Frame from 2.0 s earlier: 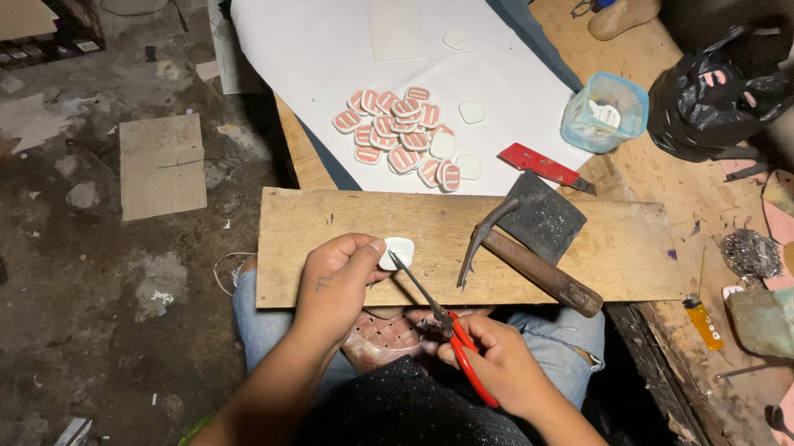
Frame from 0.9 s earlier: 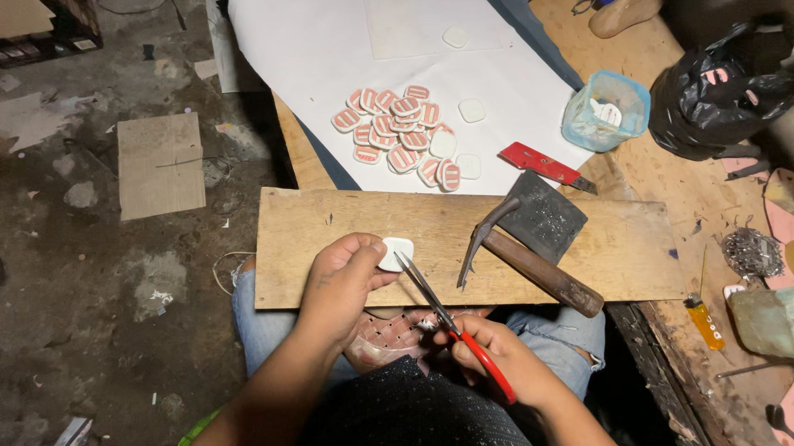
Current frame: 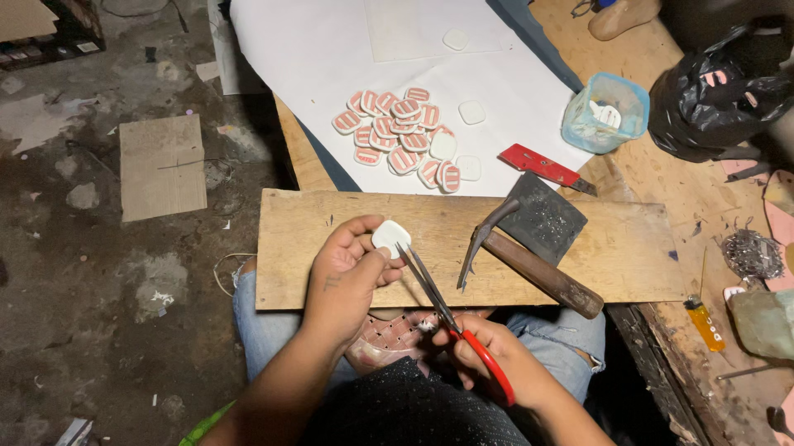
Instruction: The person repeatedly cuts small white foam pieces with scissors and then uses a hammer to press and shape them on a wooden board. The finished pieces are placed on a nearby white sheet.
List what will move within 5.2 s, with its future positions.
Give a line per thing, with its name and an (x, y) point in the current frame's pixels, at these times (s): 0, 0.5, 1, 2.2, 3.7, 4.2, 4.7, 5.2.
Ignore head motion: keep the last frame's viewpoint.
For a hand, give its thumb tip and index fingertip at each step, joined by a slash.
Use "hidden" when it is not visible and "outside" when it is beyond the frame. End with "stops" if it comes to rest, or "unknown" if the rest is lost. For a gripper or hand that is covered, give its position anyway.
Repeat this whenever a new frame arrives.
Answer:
red-handled scissors: (455, 327) (453, 327) (455, 327) (579, 194) (586, 198) stops
wooden-handled hammer: (511, 254) (511, 254) (511, 254) (511, 254) (484, 331) (503, 295) (500, 291) (476, 340)
white rounded foam piece: (391, 239) (396, 248) (398, 250) (398, 243) (431, 287) (424, 264) (446, 312) (432, 273)
left hand: (382, 253)/(381, 227) (373, 235)/(384, 241) (379, 239)/(394, 249) (393, 252)/(391, 231) (409, 286)/(414, 281) (413, 279)/(414, 251) (435, 294)/(442, 280) (420, 281)/(421, 271)
right hand: (452, 345)/(438, 342) (450, 344)/(437, 344) (453, 341)/(445, 344) (577, 223)/(593, 211) (463, 335)/(461, 302) (458, 293)/(465, 271) (457, 299)/(458, 282) (434, 334)/(445, 314)

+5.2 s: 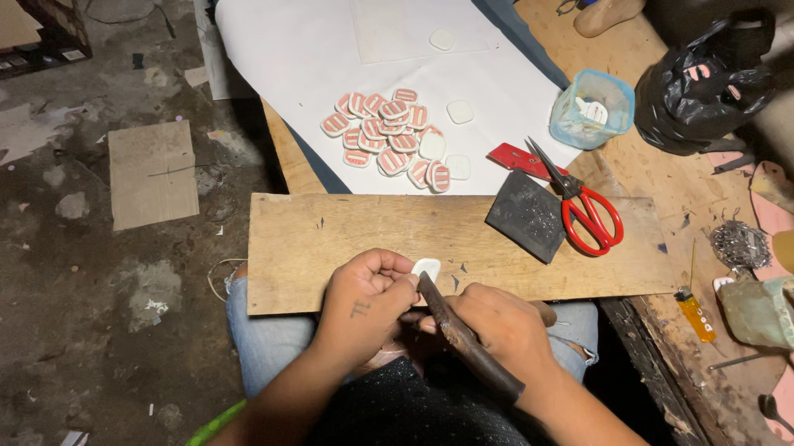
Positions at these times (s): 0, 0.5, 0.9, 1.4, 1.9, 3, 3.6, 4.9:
wooden-handled hammer: (470, 338) (487, 336) (497, 321) (468, 248) (466, 258) (467, 275) (460, 260) (464, 324)
white rounded foam piece: (426, 273) (430, 300) (413, 256) (410, 251) (409, 250) (420, 256) stops
left hand: (414, 281)/(415, 272) (409, 298)/(415, 294) (394, 271)/(396, 264) (405, 273)/(409, 263) (402, 269)/(400, 264) (412, 277)/(412, 263) (414, 276)/(405, 241) (406, 257)/(411, 251)
right hand: (429, 334)/(439, 313) (438, 331)/(453, 323) (444, 312)/(467, 301) (456, 270)/(461, 254) (453, 285)/(459, 265) (447, 283)/(451, 257) (441, 270)/(444, 245) (451, 323)/(448, 277)

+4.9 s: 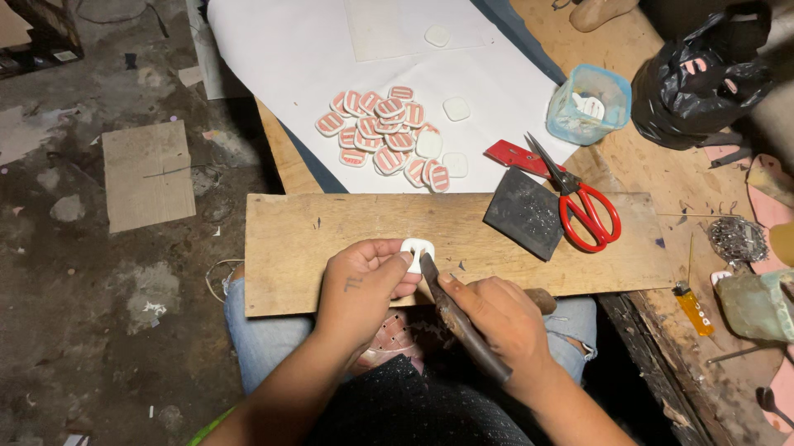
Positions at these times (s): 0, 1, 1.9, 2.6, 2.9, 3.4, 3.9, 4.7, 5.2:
wooden-handled hammer: (463, 322) (461, 329) (479, 308) (472, 320) (462, 328) (473, 310) (462, 246) (465, 259) (442, 237)
white rounded foam piece: (417, 255) (429, 276) (413, 281) (415, 276) (421, 273) (408, 253) (412, 257) stops
left hand: (404, 256)/(409, 249) (416, 279)/(424, 276) (411, 287)/(416, 272) (406, 276)/(410, 254) (406, 280)/(412, 271) (393, 258)/(396, 249) (403, 273)/(400, 267) (409, 277)/(406, 271) (412, 283)/(406, 271)
right hand: (450, 322)/(446, 275) (455, 340)/(441, 289) (450, 321)/(450, 286) (444, 326)/(445, 288) (442, 325)/(442, 287) (444, 311)/(456, 292) (446, 271)/(449, 245) (451, 285)/(445, 249) (429, 261)/(432, 234)

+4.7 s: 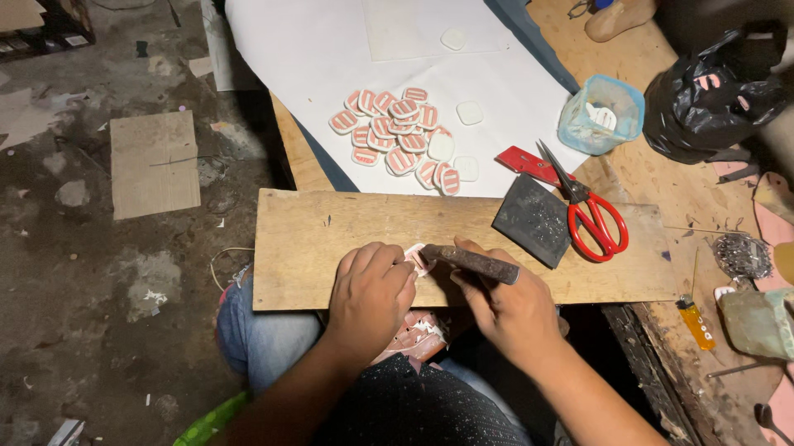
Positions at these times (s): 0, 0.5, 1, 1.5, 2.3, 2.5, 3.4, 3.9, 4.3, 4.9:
wooden-handled hammer: (471, 263) (450, 240) (440, 265) (454, 255) (483, 258) stops
white rounded foam piece: (416, 259) (414, 261) (417, 248) (417, 257) (439, 260) (443, 260) (439, 271) (614, 107) (608, 118) (608, 118)
white rounded foam piece: (465, 168) (465, 168) (465, 168) (465, 168) (465, 168) (465, 168) (465, 168) (465, 168) (465, 168) (434, 256)
left hand: (414, 278)/(411, 272) (417, 284)/(412, 272) (417, 286)/(409, 283) (421, 278)/(411, 269) (415, 252)/(427, 262) (420, 249)/(433, 259) (430, 259)/(436, 265) (402, 233)/(394, 226) (404, 231)/(391, 235) (429, 261)/(433, 221)
right hand: (456, 287)/(452, 252) (435, 263)/(440, 237) (429, 280)/(428, 247) (454, 269)/(449, 227) (453, 268)/(444, 255) (457, 269)/(450, 261) (450, 273)/(445, 266) (627, 109)/(630, 106) (478, 174)/(479, 156) (452, 257)/(450, 245)

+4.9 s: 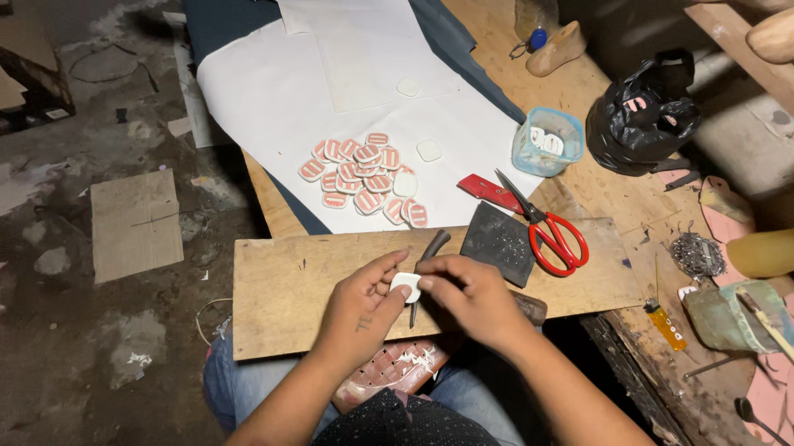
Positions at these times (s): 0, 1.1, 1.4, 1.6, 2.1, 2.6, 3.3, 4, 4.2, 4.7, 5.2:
red-handled scissors: (541, 221) (444, 341) (440, 344) (434, 345) (432, 345) (436, 350) (433, 348) (437, 348) (430, 346) stops
white rounded foam piece: (406, 287) (378, 264) (376, 265) (375, 267) (373, 265) (375, 269) (374, 275) (368, 265) (366, 265) (369, 266) (370, 272)
left hand: (407, 292)/(408, 253) (371, 268)/(367, 254) (375, 273)/(369, 259) (371, 272)/(366, 260) (371, 271)/(365, 259) (368, 271)/(369, 254) (366, 271)/(371, 257) (370, 274)/(368, 254) (368, 273)/(369, 255) (367, 275)/(368, 261) (367, 276)/(370, 264)
right hand: (430, 286)/(428, 274) (453, 355)/(429, 358) (445, 363)/(429, 363) (436, 364)/(425, 363) (437, 365)/(427, 364) (443, 362)/(423, 370) (438, 368)/(430, 368) (439, 374)/(429, 365) (429, 377)/(431, 359) (433, 373)/(440, 339) (435, 369)/(433, 352)

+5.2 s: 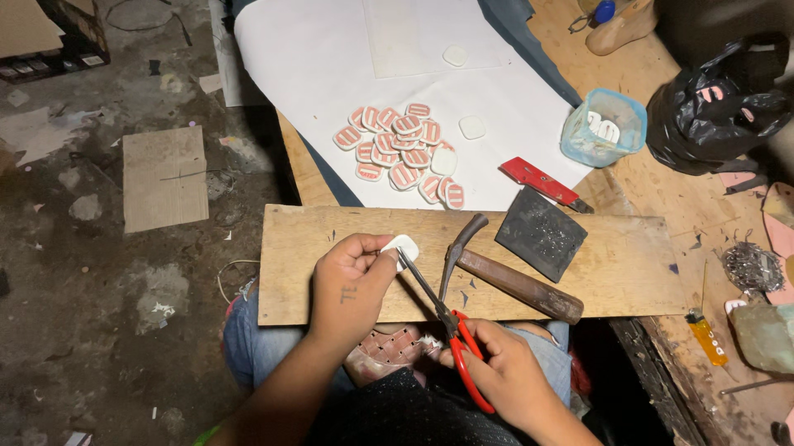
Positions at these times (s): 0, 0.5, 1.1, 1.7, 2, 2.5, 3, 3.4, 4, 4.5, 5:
left hand: (393, 254)/(396, 241) (390, 255)/(394, 243) (385, 253)/(389, 240) (382, 238)/(396, 252) (384, 242)/(396, 256) (382, 248)/(382, 230) (381, 245)/(392, 243) (386, 247)/(397, 252) (389, 247)/(403, 255) (389, 250)/(400, 253) (388, 253)/(391, 244)
right hand: (453, 354)/(452, 336) (450, 356)/(454, 336) (455, 358)/(442, 342) (465, 351)/(451, 348) (461, 357)/(457, 354) (461, 354)/(445, 349) (460, 350)/(443, 348) (460, 346)/(442, 350) (457, 350)/(444, 350) (463, 350)/(448, 352) (458, 355)/(446, 342)

